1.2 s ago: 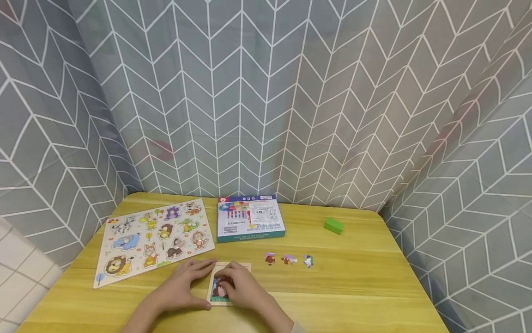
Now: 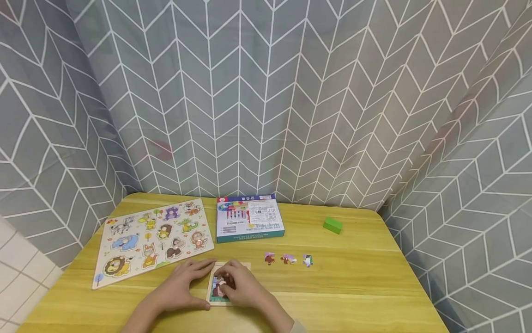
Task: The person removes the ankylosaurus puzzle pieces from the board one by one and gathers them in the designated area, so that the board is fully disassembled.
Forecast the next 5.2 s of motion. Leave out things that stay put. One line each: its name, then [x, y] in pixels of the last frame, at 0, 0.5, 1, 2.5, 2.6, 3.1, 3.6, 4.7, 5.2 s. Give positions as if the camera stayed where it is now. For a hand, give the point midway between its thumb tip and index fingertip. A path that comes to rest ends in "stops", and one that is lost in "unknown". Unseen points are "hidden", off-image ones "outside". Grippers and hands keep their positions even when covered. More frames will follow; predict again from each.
blue and brown puzzle piece with dinosaur face: [218, 283] [218, 282] [219, 282] [241, 265] [250, 263] [288, 263] [277, 272] [269, 276] [269, 276]
right hand: [215, 284] [214, 284] [212, 285] [235, 267] [244, 265] [283, 264] [273, 274] [264, 278] [264, 276]

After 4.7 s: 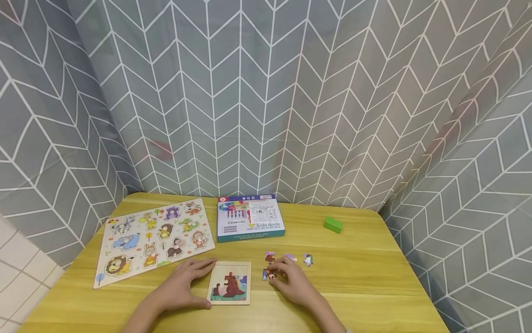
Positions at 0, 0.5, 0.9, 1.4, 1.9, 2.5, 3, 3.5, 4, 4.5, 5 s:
right hand: [265, 277] [265, 275] [265, 276] [260, 266] [228, 266] [223, 280] [223, 283] [226, 280] stops

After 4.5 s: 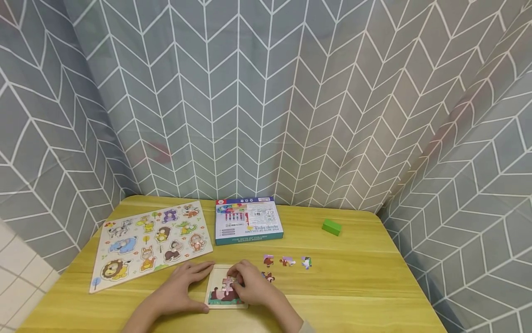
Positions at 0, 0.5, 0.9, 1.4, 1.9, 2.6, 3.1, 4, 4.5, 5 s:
brown cross-shaped puzzle piece: [229, 284] [229, 283] [228, 283] [228, 281] [232, 270] [258, 266] [287, 270] [288, 280] stops
right hand: [227, 282] [225, 284] [223, 285] [223, 281] [228, 269] [255, 265] [284, 271] [285, 281] stops

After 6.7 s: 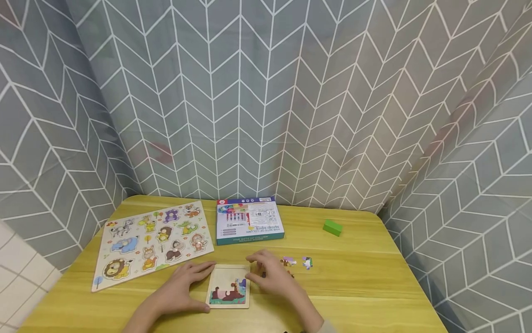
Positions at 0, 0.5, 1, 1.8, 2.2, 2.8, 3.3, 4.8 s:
blue and purple puzzle piece with brown tail: [241, 284] [241, 284] [242, 285] [242, 285] [242, 285] [240, 284] [240, 280] [310, 280]
right hand: [243, 269] [238, 284] [238, 289] [239, 288] [239, 287] [239, 286] [240, 281] [309, 282]

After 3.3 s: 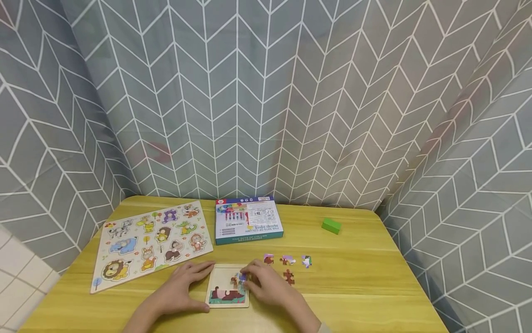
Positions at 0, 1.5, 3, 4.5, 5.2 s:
blue and purple puzzle piece with brown tail: [239, 279] [309, 278] stops
right hand: [239, 280] [308, 280] [310, 280] [218, 281] [214, 296]

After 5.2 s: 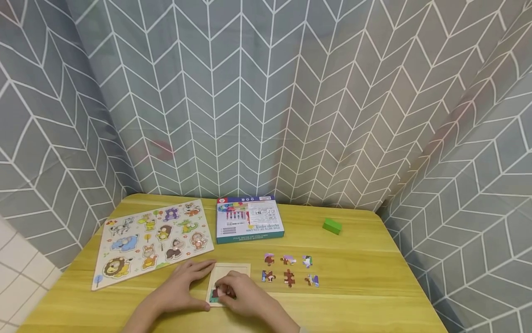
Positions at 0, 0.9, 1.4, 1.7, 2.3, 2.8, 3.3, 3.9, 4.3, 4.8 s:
teal and brown corner puzzle piece: [215, 296] [215, 295] [215, 295] [216, 294] [221, 285] [244, 278] [265, 287] [264, 301] stops
right hand: [214, 294] [214, 294] [213, 295] [213, 294] [217, 284] [242, 278] [262, 287] [261, 305] stops

